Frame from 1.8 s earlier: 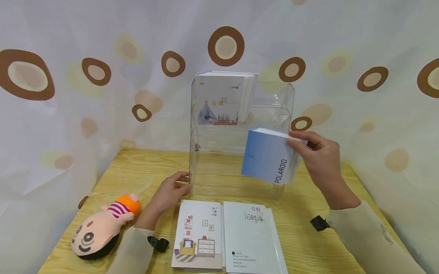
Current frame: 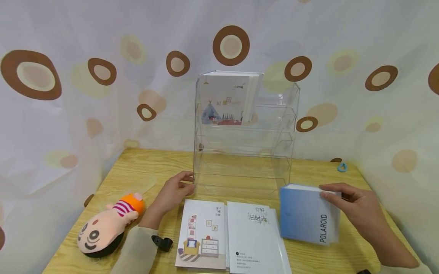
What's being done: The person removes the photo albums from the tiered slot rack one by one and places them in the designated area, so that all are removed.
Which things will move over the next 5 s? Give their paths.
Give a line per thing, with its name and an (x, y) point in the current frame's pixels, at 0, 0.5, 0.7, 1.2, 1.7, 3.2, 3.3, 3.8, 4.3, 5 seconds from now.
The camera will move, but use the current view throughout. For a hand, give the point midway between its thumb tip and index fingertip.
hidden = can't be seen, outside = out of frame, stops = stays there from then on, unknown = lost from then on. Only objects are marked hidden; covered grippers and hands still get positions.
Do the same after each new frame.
blue Polaroid photo album: (309, 215) (308, 225) (308, 230) (309, 237) (308, 241) (305, 242) stops
right hand: (322, 188) (319, 194) (317, 197) (313, 205) (310, 209) (308, 211) (308, 211) (307, 209) (310, 202) (305, 179)

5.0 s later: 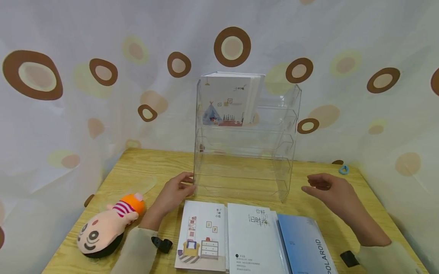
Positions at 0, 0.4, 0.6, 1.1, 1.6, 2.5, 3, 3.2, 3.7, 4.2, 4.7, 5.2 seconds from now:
right hand: (306, 181) (299, 163) (294, 156) (284, 140) (269, 123) (257, 102) (254, 99) (252, 95) (250, 84) (250, 79) (251, 79) (255, 76)

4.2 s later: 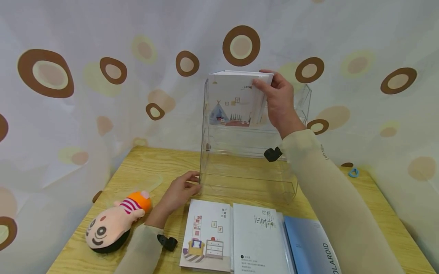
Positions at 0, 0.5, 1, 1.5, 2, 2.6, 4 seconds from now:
white photo album with blue tent illustration: (237, 100) (238, 100) (241, 98) (246, 93) (251, 90) (256, 96) (281, 138)
right hand: (259, 78) (259, 78) (263, 76) (269, 70) (276, 67) (281, 72) (306, 113)

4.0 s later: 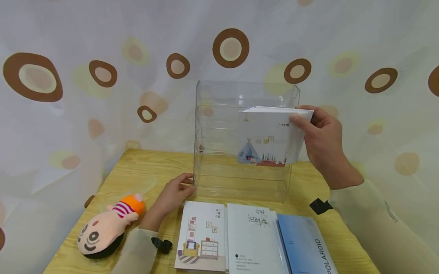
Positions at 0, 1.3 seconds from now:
white photo album with blue tent illustration: (272, 138) (314, 196)
right hand: (295, 113) (337, 170)

